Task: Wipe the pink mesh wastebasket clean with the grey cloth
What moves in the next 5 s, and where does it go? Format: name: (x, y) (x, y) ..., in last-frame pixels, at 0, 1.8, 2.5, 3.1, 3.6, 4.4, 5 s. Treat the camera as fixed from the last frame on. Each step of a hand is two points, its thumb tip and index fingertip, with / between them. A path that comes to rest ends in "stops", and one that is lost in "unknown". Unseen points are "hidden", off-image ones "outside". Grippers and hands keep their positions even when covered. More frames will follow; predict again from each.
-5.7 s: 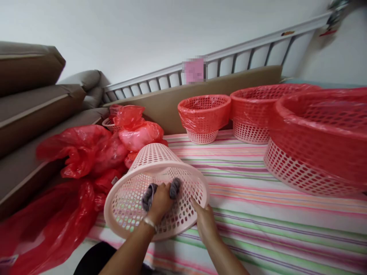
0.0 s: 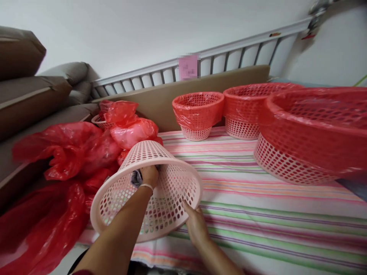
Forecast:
grey cloth: (141, 176) (158, 227) (148, 175) (159, 227) (151, 176) (159, 212) (152, 181)
left hand: (162, 167)/(159, 162) (171, 236)/(178, 221) (164, 172)/(161, 169) (172, 228)/(176, 224) (160, 173)/(160, 166) (168, 207)/(173, 202) (164, 179)/(164, 175)
right hand: (183, 201)/(181, 195) (185, 202)/(185, 197) (183, 202)/(184, 194) (183, 201)/(182, 195) (184, 200)/(182, 192) (184, 204)/(183, 195) (188, 191)/(188, 187)

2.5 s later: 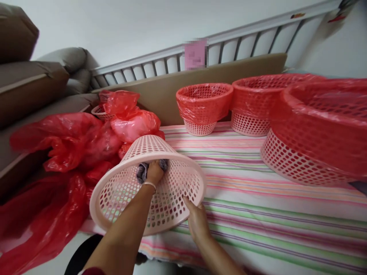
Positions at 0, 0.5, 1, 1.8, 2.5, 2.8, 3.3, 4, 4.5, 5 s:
pink mesh wastebasket without liner: (149, 183) (149, 189) (149, 184) (152, 185) (153, 183) (155, 184) (150, 181) (155, 181) (166, 187) (167, 187)
grey cloth: (149, 169) (160, 221) (152, 170) (160, 206) (153, 175) (166, 216) (152, 166) (156, 182) (160, 199) (160, 199)
left hand: (165, 166)/(162, 162) (173, 223)/(178, 218) (162, 166)/(161, 159) (169, 201)/(175, 196) (165, 173)/(165, 169) (178, 222)/(185, 216) (166, 161)/(164, 157) (165, 183)/(169, 180) (149, 256)/(157, 254) (130, 208)/(136, 208)
right hand: (185, 197)/(185, 189) (185, 196)/(184, 190) (186, 196)/(184, 187) (185, 199)/(185, 190) (191, 186)/(190, 182) (192, 188)/(191, 183) (186, 193)/(185, 186) (185, 194)/(185, 187) (192, 211)/(195, 197) (170, 267)/(169, 246)

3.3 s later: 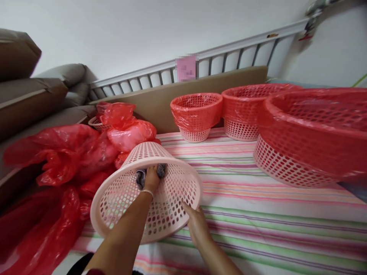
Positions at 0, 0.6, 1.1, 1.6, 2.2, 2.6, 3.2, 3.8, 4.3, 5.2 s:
pink mesh wastebasket without liner: (147, 190) (151, 190) (163, 196) (163, 196) (175, 193) (173, 192) (175, 193) (177, 190) (173, 192) (172, 189)
grey cloth: (149, 175) (153, 191) (156, 209) (156, 209) (167, 190) (165, 193) (163, 199) (176, 179) (164, 195) (175, 182)
left hand: (163, 169)/(161, 164) (162, 192)/(166, 188) (145, 272)/(154, 270) (126, 219)/(132, 220) (138, 208)/(146, 197) (137, 208)/(146, 200) (139, 207)/(146, 202) (140, 206)/(147, 200) (139, 207)/(145, 201) (135, 206)/(144, 193)
right hand: (183, 201)/(182, 194) (181, 202)/(182, 195) (189, 220)/(192, 205) outside/(166, 259) (165, 191)/(162, 183) unknown

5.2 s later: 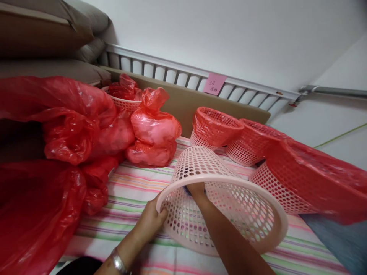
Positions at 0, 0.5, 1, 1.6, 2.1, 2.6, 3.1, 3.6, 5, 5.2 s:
pink mesh wastebasket without liner: (215, 199) (210, 202) (200, 202) (202, 197) (211, 209) (210, 201) (214, 203) (216, 206) (216, 204) (212, 203)
grey cloth: (189, 188) (175, 222) (170, 213) (179, 187) (181, 228) (190, 191) (185, 230) (190, 197) (192, 194) (182, 205)
left hand: (164, 209)/(172, 195) (164, 209)/(169, 206) (156, 202)/(158, 191) (161, 212)/(163, 197) (160, 213)/(166, 211) (166, 218)/(169, 211) (180, 226)/(181, 227) (172, 218)/(176, 223) (172, 216)/(174, 223) (171, 216)/(173, 221)
right hand: (186, 173)/(186, 168) (177, 220)/(175, 208) (176, 211)/(175, 200) (179, 177)/(180, 174) (185, 229)/(182, 215) (187, 176)/(185, 172) (189, 228)/(187, 217) (190, 181)/(188, 177) (188, 178)/(188, 173) (182, 199)/(182, 190)

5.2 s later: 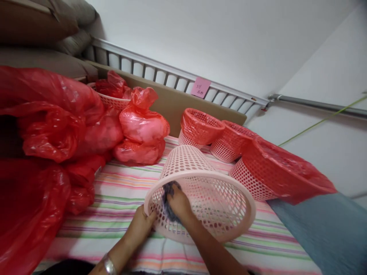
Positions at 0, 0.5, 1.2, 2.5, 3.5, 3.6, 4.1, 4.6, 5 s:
pink mesh wastebasket without liner: (196, 194) (196, 194) (194, 194) (197, 200) (195, 200) (193, 202) (198, 205) (197, 200) (195, 202)
grey cloth: (170, 199) (168, 195) (168, 197) (168, 213) (165, 206) (165, 205) (167, 206) (173, 193) (157, 237)
left hand: (159, 209)/(161, 214) (158, 210)/(160, 212) (159, 204)/(159, 214) (164, 218)/(165, 229) (154, 214)/(156, 224) (153, 214)/(155, 225) (155, 213)/(159, 217) (154, 210)/(158, 215) (153, 209)/(158, 211)
right hand: (170, 194)/(170, 186) (172, 191)/(172, 184) (169, 193)/(171, 186) (172, 210)/(171, 200) unknown

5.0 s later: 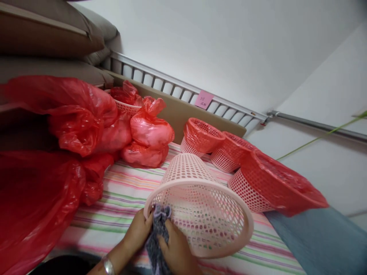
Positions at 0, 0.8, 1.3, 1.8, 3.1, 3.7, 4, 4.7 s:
pink mesh wastebasket without liner: (196, 204) (195, 202) (199, 205) (196, 202) (196, 199) (195, 205) (196, 203) (189, 200)
grey cloth: (158, 235) (174, 194) (165, 235) (176, 197) (174, 194) (162, 233) (168, 211) (157, 228)
left hand: (157, 207)/(161, 210) (159, 217)/(159, 225) (159, 218)/(161, 224) (152, 215)/(155, 219) (159, 211)/(160, 233) (153, 204)/(155, 213) (153, 206)/(154, 213) (153, 210)/(154, 218)
right hand: (164, 233)/(162, 219) (173, 178)/(174, 173) (171, 233)/(169, 221) (173, 181)/(171, 177) (172, 177)/(171, 173) (168, 231)/(166, 218) (172, 198)/(171, 192) (162, 226)/(160, 215)

